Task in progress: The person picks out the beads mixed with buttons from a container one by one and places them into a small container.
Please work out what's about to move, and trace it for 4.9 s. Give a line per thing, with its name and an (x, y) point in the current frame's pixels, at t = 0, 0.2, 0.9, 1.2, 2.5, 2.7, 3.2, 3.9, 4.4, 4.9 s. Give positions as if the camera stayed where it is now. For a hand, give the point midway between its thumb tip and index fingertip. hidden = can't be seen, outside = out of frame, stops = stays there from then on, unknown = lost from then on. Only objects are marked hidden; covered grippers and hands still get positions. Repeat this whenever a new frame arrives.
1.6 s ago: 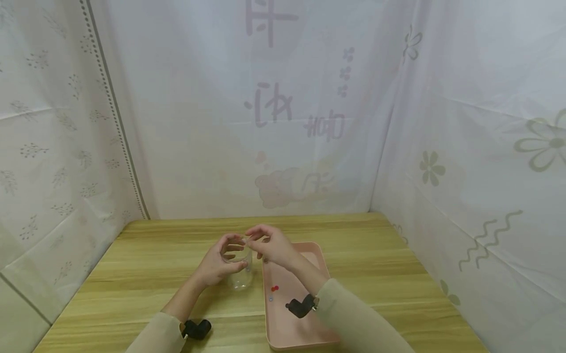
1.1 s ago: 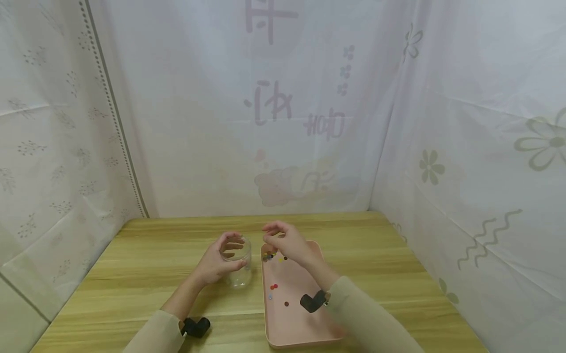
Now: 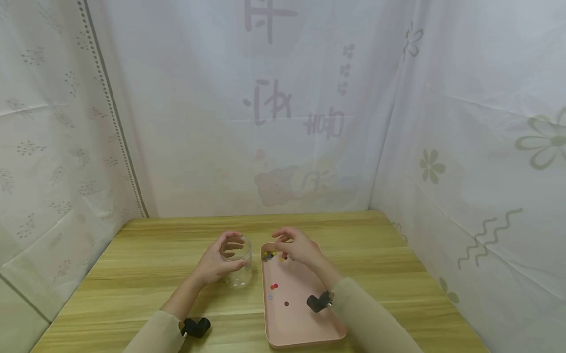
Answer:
small pale green bead: (269, 257) (269, 257) hidden hidden (265, 263) (265, 262) (268, 256) (272, 248) (276, 244) (277, 240)
right hand: (283, 241) (278, 243) (277, 259) (277, 262) (275, 267) (275, 267) (277, 259) (281, 248) (286, 243) (286, 241)

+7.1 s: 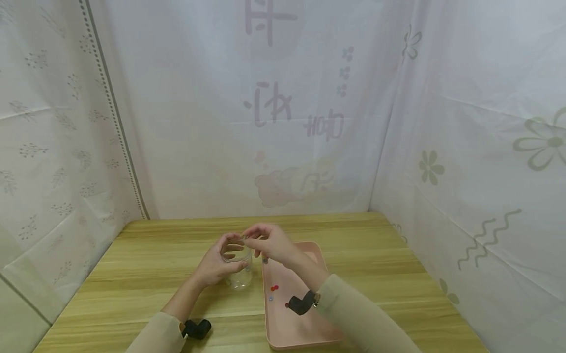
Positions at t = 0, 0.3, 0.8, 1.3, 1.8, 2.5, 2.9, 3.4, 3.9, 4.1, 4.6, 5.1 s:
right hand: (253, 240) (250, 243) (249, 248) (256, 243) (272, 237) (284, 240) (288, 241) (281, 249) (281, 260) (284, 265) (280, 264) (278, 267)

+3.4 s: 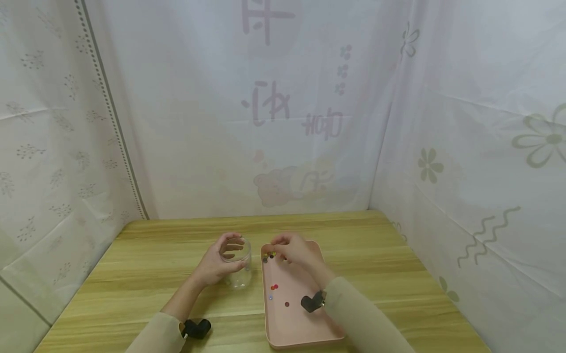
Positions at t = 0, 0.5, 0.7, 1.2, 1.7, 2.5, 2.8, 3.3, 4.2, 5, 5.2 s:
small blue bead: (265, 261) (265, 261) (265, 261) (265, 261) (265, 261) (266, 264) (266, 262) (270, 255) (274, 244) (277, 235) (274, 232)
right hand: (280, 248) (280, 260) (283, 264) (280, 264) (278, 267) (275, 267) (276, 266) (281, 259) (283, 246) (285, 237) (282, 234)

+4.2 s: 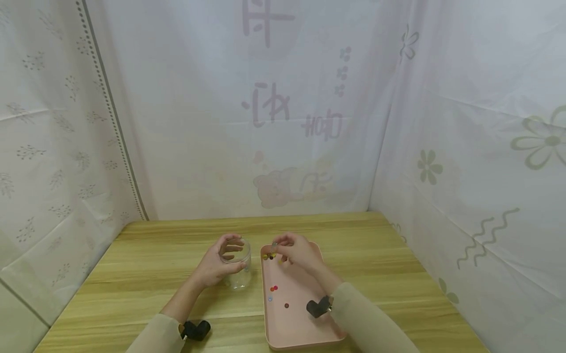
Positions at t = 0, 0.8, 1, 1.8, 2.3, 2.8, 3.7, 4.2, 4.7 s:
small blue bead: (274, 245) (277, 236) (273, 233) (259, 231) (249, 232) (242, 236) hidden hidden hidden
right hand: (282, 247) (285, 238) (282, 235) (266, 233) (257, 235) (250, 240) (248, 246) (260, 240) (273, 239)

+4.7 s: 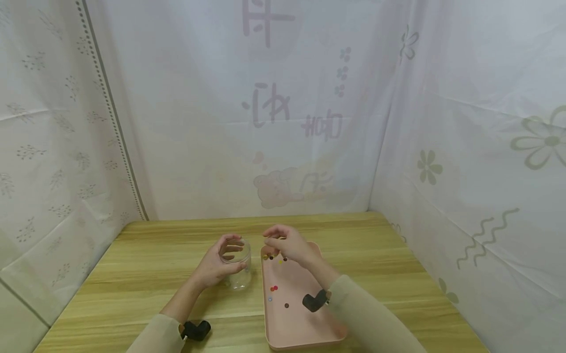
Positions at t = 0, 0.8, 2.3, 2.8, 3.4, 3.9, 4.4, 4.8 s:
right hand: (273, 239) (284, 246) (277, 267) (276, 267) (275, 269) (275, 267) (277, 259) (279, 251)

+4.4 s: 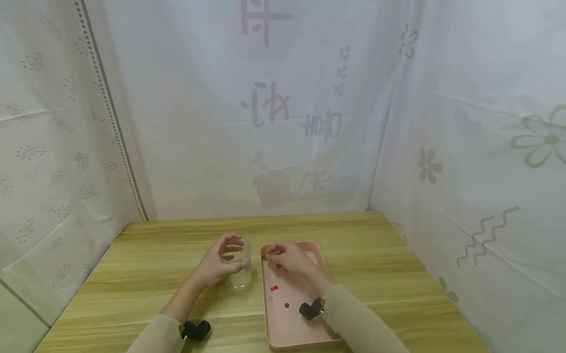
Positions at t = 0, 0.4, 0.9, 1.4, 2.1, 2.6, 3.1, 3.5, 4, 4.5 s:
small yellow bead: (267, 256) (269, 249) (271, 242) (268, 237) (255, 234) (246, 236) (242, 242) (242, 244) hidden hidden
right hand: (277, 259) (279, 251) (280, 244) (277, 238) (264, 236) (256, 239) (251, 245) (251, 247) (253, 245) (263, 242)

